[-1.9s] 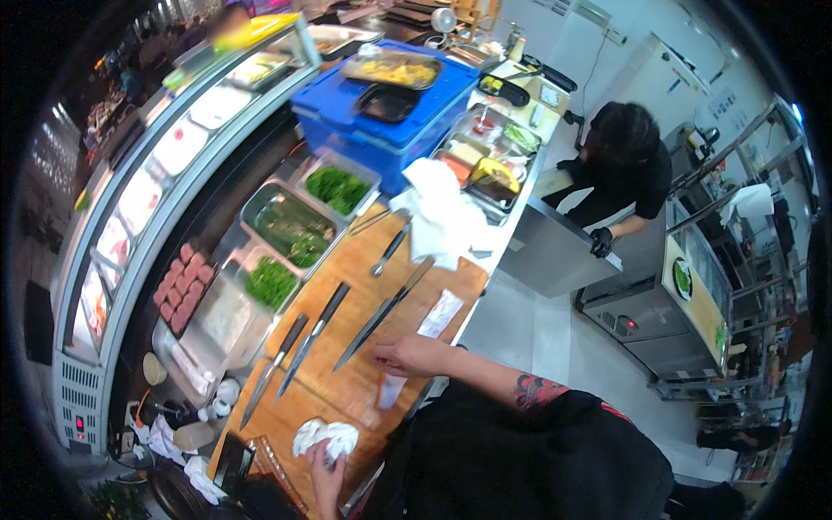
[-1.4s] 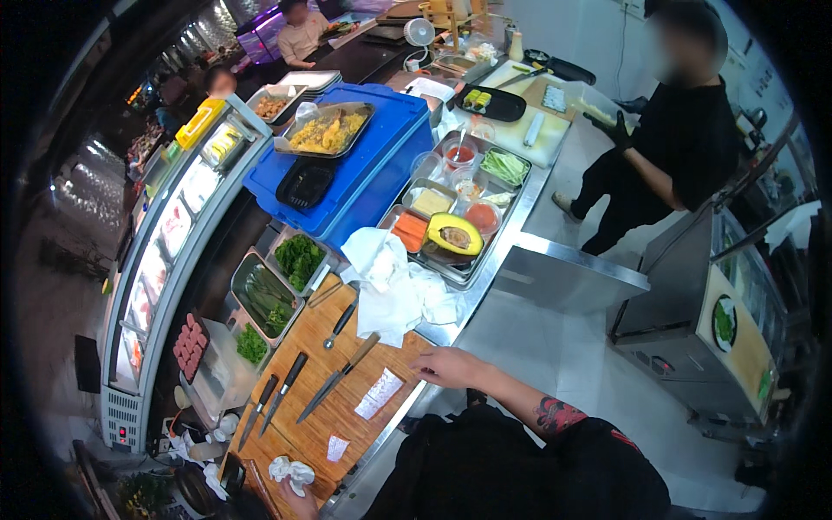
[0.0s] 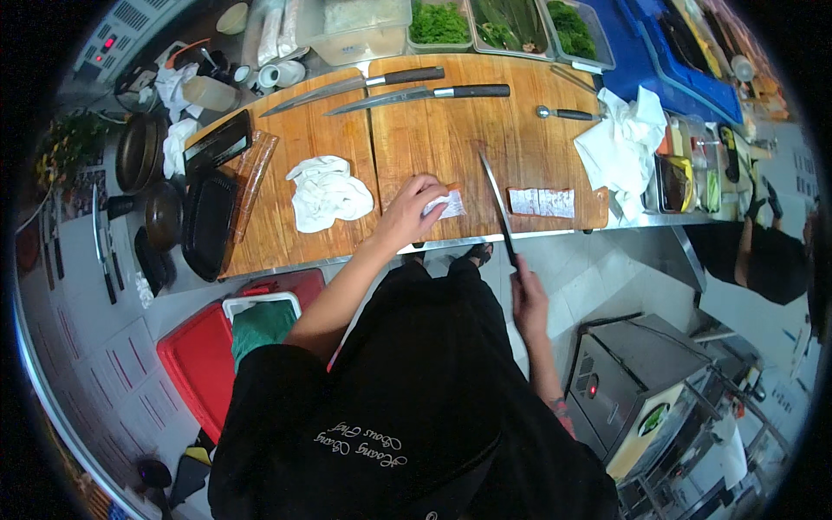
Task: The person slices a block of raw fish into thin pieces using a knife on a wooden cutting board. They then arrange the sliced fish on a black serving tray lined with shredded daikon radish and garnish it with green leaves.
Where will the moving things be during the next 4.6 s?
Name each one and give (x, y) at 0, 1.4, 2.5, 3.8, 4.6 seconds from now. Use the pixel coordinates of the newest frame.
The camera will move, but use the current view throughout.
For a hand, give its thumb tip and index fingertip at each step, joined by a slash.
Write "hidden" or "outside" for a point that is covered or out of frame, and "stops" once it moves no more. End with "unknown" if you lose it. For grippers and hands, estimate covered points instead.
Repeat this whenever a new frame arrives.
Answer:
slicing knife with wooden handle: (501, 214) (457, 214) (457, 220) (466, 251) (449, 232)
right hand: (515, 280)/(520, 255) (470, 275)/(470, 245) (469, 279)/(468, 251) (476, 305)/(474, 274) (463, 286)/(462, 256)

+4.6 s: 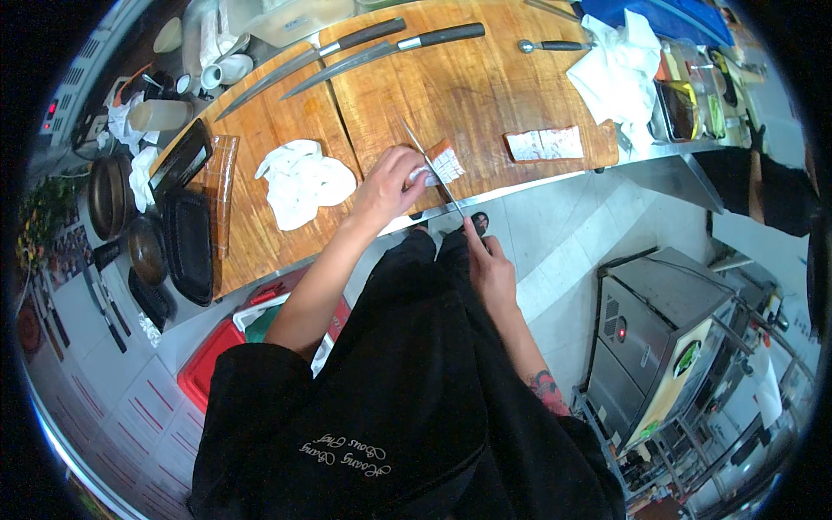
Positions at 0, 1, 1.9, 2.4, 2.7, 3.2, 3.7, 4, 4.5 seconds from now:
slicing knife with wooden handle: (449, 195) (444, 193) (483, 260) (444, 205) (421, 182) (465, 239) (530, 137) (449, 93) (445, 96)
left hand: (424, 175)/(425, 166) (420, 180)/(418, 170) (417, 183)/(419, 171) (415, 186)/(413, 176) (413, 187)/(409, 176) (416, 187)/(411, 174) (419, 186)/(418, 165) (419, 191)/(417, 176) (414, 198)/(408, 188)
right hand: (475, 251)/(467, 218) (475, 253)/(466, 221) (509, 315)/(501, 284) (476, 257)/(465, 227) (460, 241)/(446, 208) (501, 301)/(492, 267) (564, 179)/(567, 166) (508, 106)/(510, 94) (489, 105)/(491, 90)

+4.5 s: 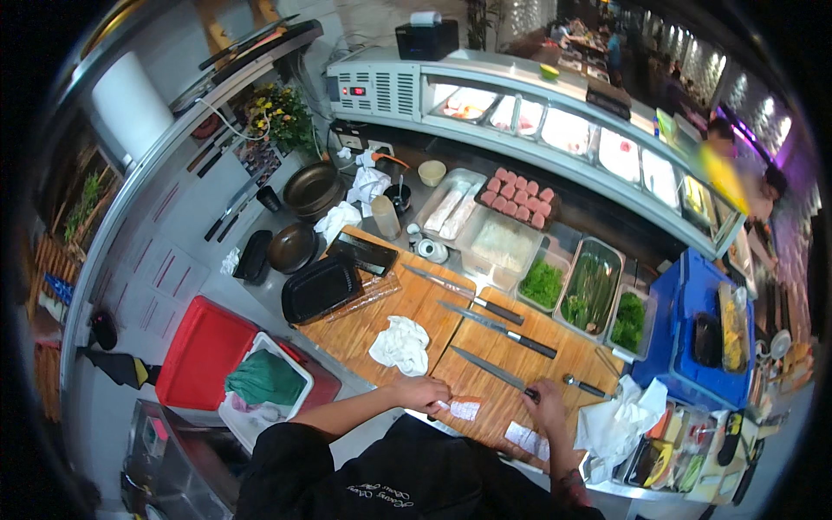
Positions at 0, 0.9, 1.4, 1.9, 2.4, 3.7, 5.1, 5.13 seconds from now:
printed order ticket: (425, 18) (425, 18) (430, 21) (395, 24) (281, 103) (93, 350) hidden hidden
left hand: (439, 411)/(442, 403) (363, 309)/(377, 304) (310, 234)/(328, 246) (300, 230)/(317, 231) (248, 195)/(235, 157) (94, 370)/(85, 364) (144, 387)/(143, 383) (166, 386)/(165, 382)
right hand: (523, 399)/(531, 392) (455, 179)/(466, 183) (445, 22)/(464, 22) (414, 29)/(421, 1) (297, 115)/(312, 67) (131, 358)/(113, 334) (397, 441)/(405, 440) (403, 448)/(411, 446)

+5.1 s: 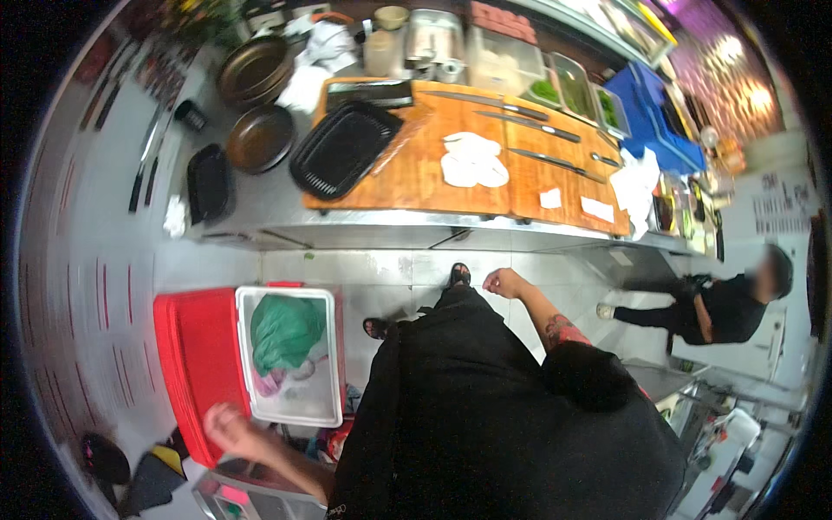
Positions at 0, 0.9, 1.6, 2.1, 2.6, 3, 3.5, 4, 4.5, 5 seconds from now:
white wiping cloth: (473, 160) (523, 190) (466, 106) stops
black plastic serving tray: (345, 149) (345, 149) (399, 175) (478, 169) (477, 185) (472, 182) (482, 168) (482, 168) (483, 159) (482, 168)
clump of shredded daikon: hidden hidden hidden hidden (517, 59) (541, 61) (482, 166) (482, 165) (481, 154) (481, 154)
clump of shredded daikon: hidden hidden hidden hidden hidden hidden hidden hidden (514, 69) (556, 79)
left hand: (218, 418)/(211, 413) (525, 184)/(521, 168) (429, 211)/(431, 174) (514, 189)/(497, 157) (452, 207)/(426, 182) (446, 203)/(428, 175) (477, 187)/(476, 169) (469, 189)/(469, 180) (458, 186)/(443, 155) (449, 181)/(444, 157)
right hand: (484, 289)/(487, 284) (544, 204)/(540, 170) (536, 151)/(534, 145) (503, 77)/(501, 71) (512, 61)/(508, 50) (545, 63)/(536, 51) (488, 179)/(483, 164) (514, 86)/(510, 80) (514, 68)/(514, 63) (557, 81)/(550, 73)

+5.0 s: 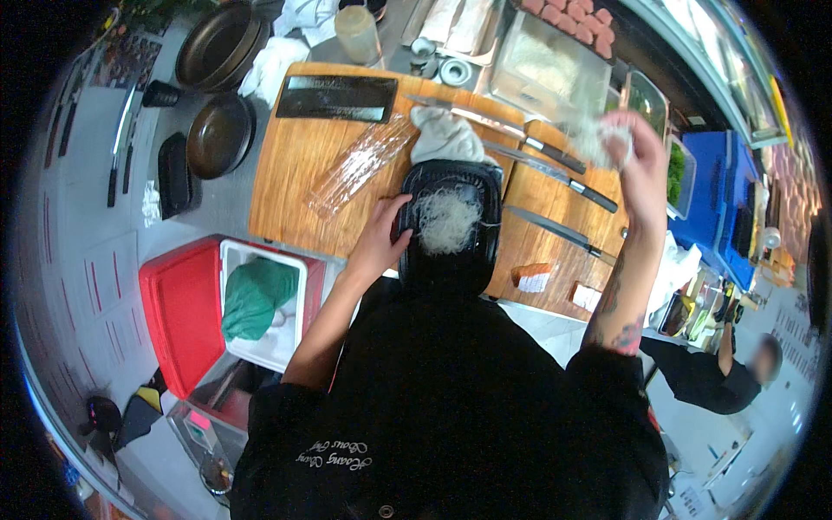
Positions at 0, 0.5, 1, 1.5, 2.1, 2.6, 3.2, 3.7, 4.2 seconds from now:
clump of shredded daikon: (598, 140) (448, 257) (452, 247) (448, 251) stops
clump of shredded daikon: hidden hidden hidden hidden hidden (599, 79) (446, 197) (452, 192) (452, 192)
left hand: (407, 230)/(407, 198) (432, 269)/(439, 253) (439, 246)/(441, 227) (430, 239)/(432, 228) (406, 257)/(405, 240) (440, 248)/(449, 226) (423, 203)/(436, 175) (419, 201)/(420, 182) (360, 214)/(360, 194)
right hand: (598, 142)/(593, 124) (468, 264)/(461, 249) (473, 226)/(467, 213) (466, 233)/(462, 223) (564, 69)/(560, 61) (598, 67)/(603, 61) (478, 194)/(479, 177) (503, 146)/(513, 131) (675, 167)/(680, 168)

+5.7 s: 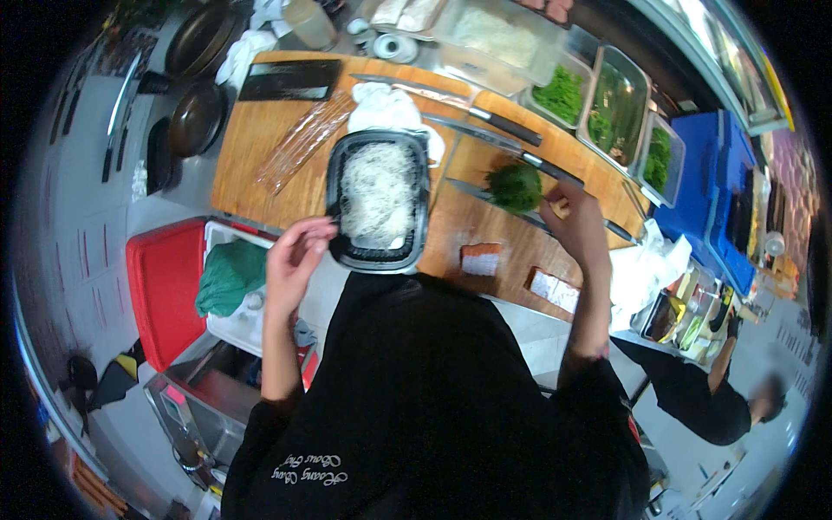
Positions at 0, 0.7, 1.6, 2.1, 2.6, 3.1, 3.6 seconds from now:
green shiso leaf: hidden hidden hidden (512, 214) (518, 216) (531, 207) (464, 189)
left hand: (329, 242)/(330, 218) (363, 172)/(367, 141) (341, 211)/(344, 196) (456, 215)/(464, 177) (503, 200)/(512, 205) (521, 205)/(525, 205) (450, 177)/(453, 177)
right hand: (543, 201)/(549, 198) (383, 170)/(388, 154) (537, 187)/(542, 182) (535, 216)/(542, 213) (539, 216)/(546, 202) (545, 214)/(559, 185) (532, 193)/(535, 175)

